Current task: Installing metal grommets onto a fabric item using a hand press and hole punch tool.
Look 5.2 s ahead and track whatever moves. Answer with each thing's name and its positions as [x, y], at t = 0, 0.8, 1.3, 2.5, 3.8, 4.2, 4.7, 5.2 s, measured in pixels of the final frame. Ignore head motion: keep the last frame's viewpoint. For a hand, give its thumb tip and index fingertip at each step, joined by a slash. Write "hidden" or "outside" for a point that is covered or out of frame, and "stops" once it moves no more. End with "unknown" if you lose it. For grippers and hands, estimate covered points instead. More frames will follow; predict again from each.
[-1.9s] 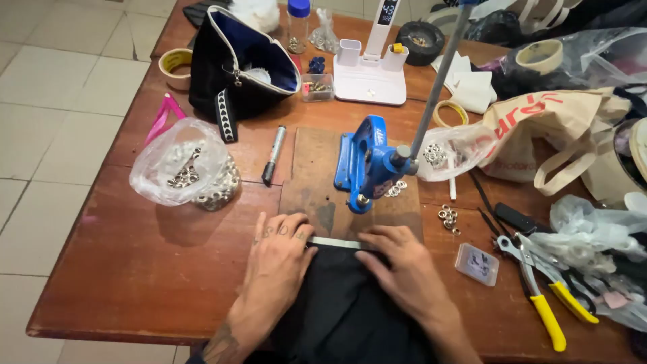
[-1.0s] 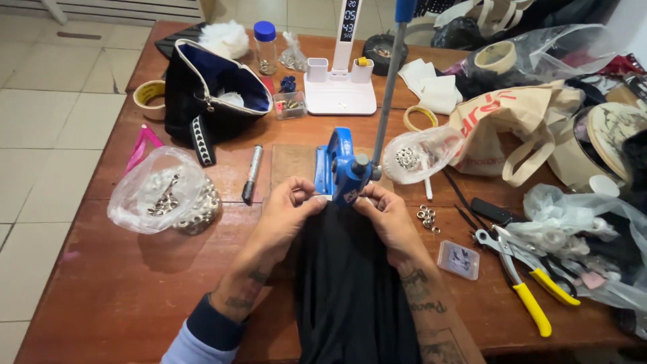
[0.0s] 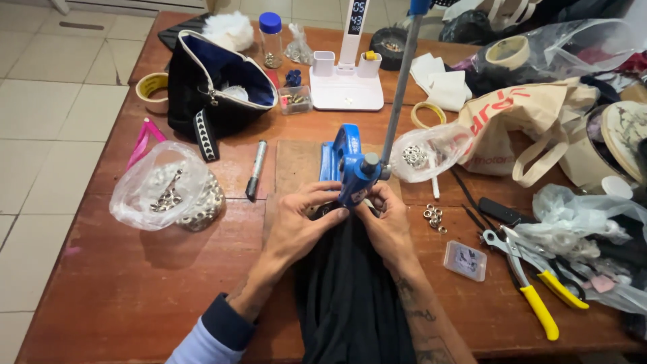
hand press lever with blue grip: [402, 81] [402, 81] [402, 81] [402, 81] [402, 81] [402, 81] [402, 81] [401, 65]
small metal washer: hidden hidden hidden [385, 186] hidden hidden [338, 211] [340, 209]
right hand: [348, 198]/[357, 194] [389, 189]/[401, 184] [394, 190]/[401, 187] [397, 187]/[399, 188] [339, 214]/[344, 209] [338, 213]/[344, 208] [342, 223]/[348, 212] outside

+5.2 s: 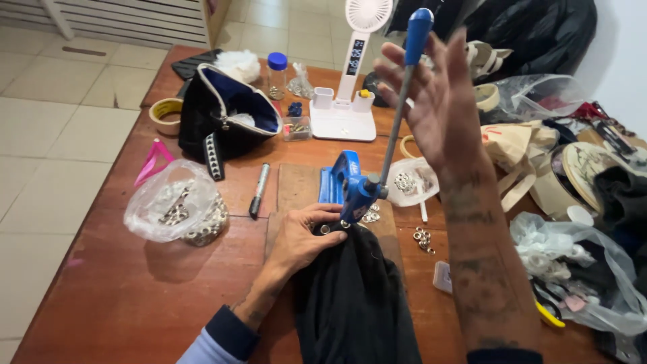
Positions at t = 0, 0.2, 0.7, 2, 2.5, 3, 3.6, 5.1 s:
black fabric piece with white edge: [354, 298] [350, 297] [345, 295] [352, 308] [350, 317] [349, 311] [350, 309] [359, 336]
hand press lever with blue grip: [402, 99] [416, 103] [409, 252] [382, 268] [404, 167] [386, 101] [407, 118] [407, 118]
small metal washer: [345, 223] [345, 223] [345, 223] [345, 223] [345, 223] [345, 223] [342, 224] [310, 289]
left hand: [341, 238]/[343, 217] [340, 238]/[341, 218] [339, 237]/[342, 217] [342, 231]/[345, 212] [339, 232]/[342, 212] [337, 237]/[340, 216] [329, 225]/[321, 220] [299, 286]/[301, 290]
right hand: [465, 45]/[416, 26] [484, 0]/[437, 10] [454, 295]/[431, 324] [414, 343]/[403, 354] [501, 74]/[486, 91] [432, 13]/[398, 17] [362, 227]/[361, 233] [419, 288]/[418, 292]

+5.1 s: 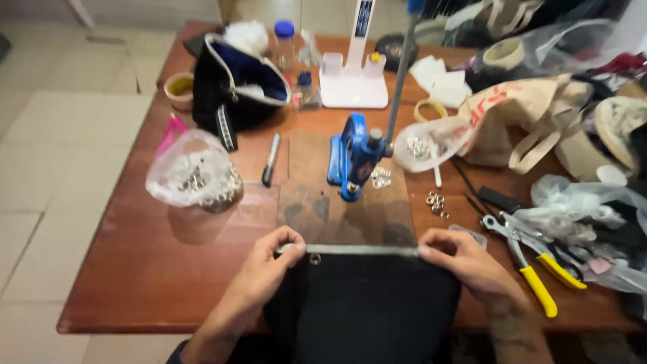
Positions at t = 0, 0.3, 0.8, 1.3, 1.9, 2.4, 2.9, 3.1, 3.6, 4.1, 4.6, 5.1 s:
black fabric piece with white edge: [362, 303] [357, 300] [363, 286] [357, 282] [357, 287] [339, 289] [345, 294] [343, 297] [363, 272] [361, 270] [360, 268] [367, 264]
silver metal grommet: hidden hidden hidden [441, 203] [386, 192] [350, 192] [347, 195] [347, 195] hidden hidden hidden hidden
left hand: [302, 254]/[304, 259] [295, 240]/[293, 237] [304, 252]/[306, 237] [290, 245]/[290, 231] [290, 247]/[288, 233] [285, 251]/[286, 235] [303, 249]/[302, 228] [315, 250]/[316, 240] [338, 195]/[337, 191] [340, 189]/[338, 187] [347, 187]/[346, 167] [354, 202]/[354, 186]
right hand: [426, 259]/[425, 264] [402, 244]/[403, 245] [456, 214]/[460, 205] [442, 213]/[441, 202] [385, 203]/[389, 189] [356, 197]/[355, 190] [359, 228]/[358, 214] [348, 253]/[348, 241] [372, 189]/[372, 189] [362, 188]/[367, 188] [359, 187]/[368, 188] [407, 187]/[414, 181]

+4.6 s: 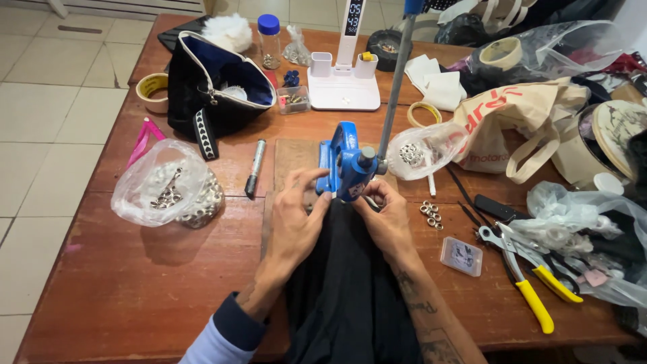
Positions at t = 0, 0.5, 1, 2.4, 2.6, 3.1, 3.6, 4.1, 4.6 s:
small metal washer: hidden hidden [388, 196] [335, 210] stops
left hand: [332, 199]/[331, 177] [341, 214]/[340, 196] [343, 214]/[341, 196] [338, 222]/[338, 201] [338, 223]/[338, 201] [339, 224]/[338, 202] [340, 227]/[339, 201] [338, 225]/[338, 199] [334, 224]/[335, 199]
right hand: [346, 195]/[355, 196] [396, 193]/[403, 186] [394, 193]/[398, 190] [335, 216]/[337, 201] [337, 219]/[335, 201] [352, 214]/[352, 196] [339, 216]/[339, 205] [348, 218]/[352, 192] outside

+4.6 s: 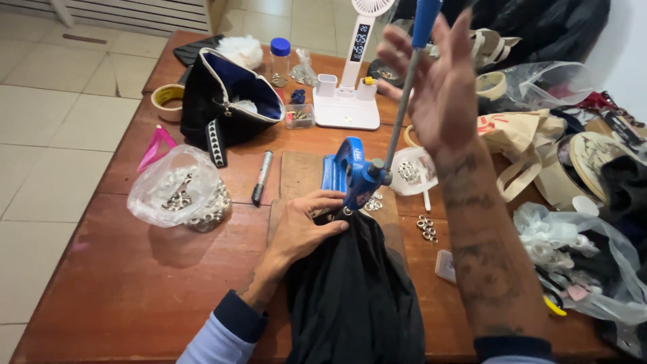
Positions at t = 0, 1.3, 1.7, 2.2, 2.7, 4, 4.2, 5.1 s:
black fabric piece with white edge: [354, 291] [354, 293] [349, 296] [335, 282] [338, 267] [360, 288] [355, 295] outside
hand press lever with blue grip: [408, 86] [446, 122] [416, 229] [409, 248] [418, 274] [404, 109] stops
small metal washer: [347, 211] hidden hidden hidden hidden [354, 209] [348, 211] [321, 254]
left hand: [343, 226]/[345, 203] [348, 217]/[352, 206] [348, 220]/[350, 206] [344, 219]/[347, 207] [347, 220]/[349, 208] [331, 211]/[333, 199] [330, 210]/[331, 211] outside
right hand: [467, 32]/[431, 13] [546, 67]/[492, 51] [469, 287]/[436, 314] [418, 294]/[419, 327] [405, 315]/[413, 324] [377, 215]/[368, 205] [376, 208]/[372, 210] [573, 347]/outside

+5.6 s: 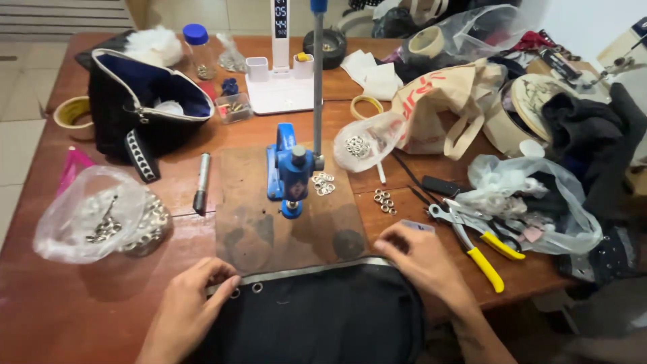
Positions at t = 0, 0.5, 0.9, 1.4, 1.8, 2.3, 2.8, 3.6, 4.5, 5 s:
black fabric piece with white edge: [318, 313] [302, 327] [302, 327] [302, 321] [303, 324] [308, 329] [302, 321] [309, 290] [303, 296] [316, 290]
silver metal grommet: hidden [386, 205] [392, 206] [383, 198] [289, 205] [285, 209] [285, 209] hidden hidden hidden
left hand: [234, 284]/[232, 279] [183, 294]/[175, 279] [177, 314]/[172, 297] [186, 323]/[179, 307] [230, 312]/[233, 291] [248, 295]/[249, 270] [268, 269]/[269, 261] [277, 202]/[276, 200] [295, 216]/[291, 199] [296, 218]/[293, 202]
right hand: [380, 248]/[383, 245] [391, 212]/[393, 203] [394, 208]/[398, 204] [389, 202]/[387, 193] [295, 215]/[293, 206] [315, 227]/[312, 207] [307, 263]/[302, 257] [302, 196]/[306, 198] [296, 202]/[303, 199] [343, 176]/[345, 169]

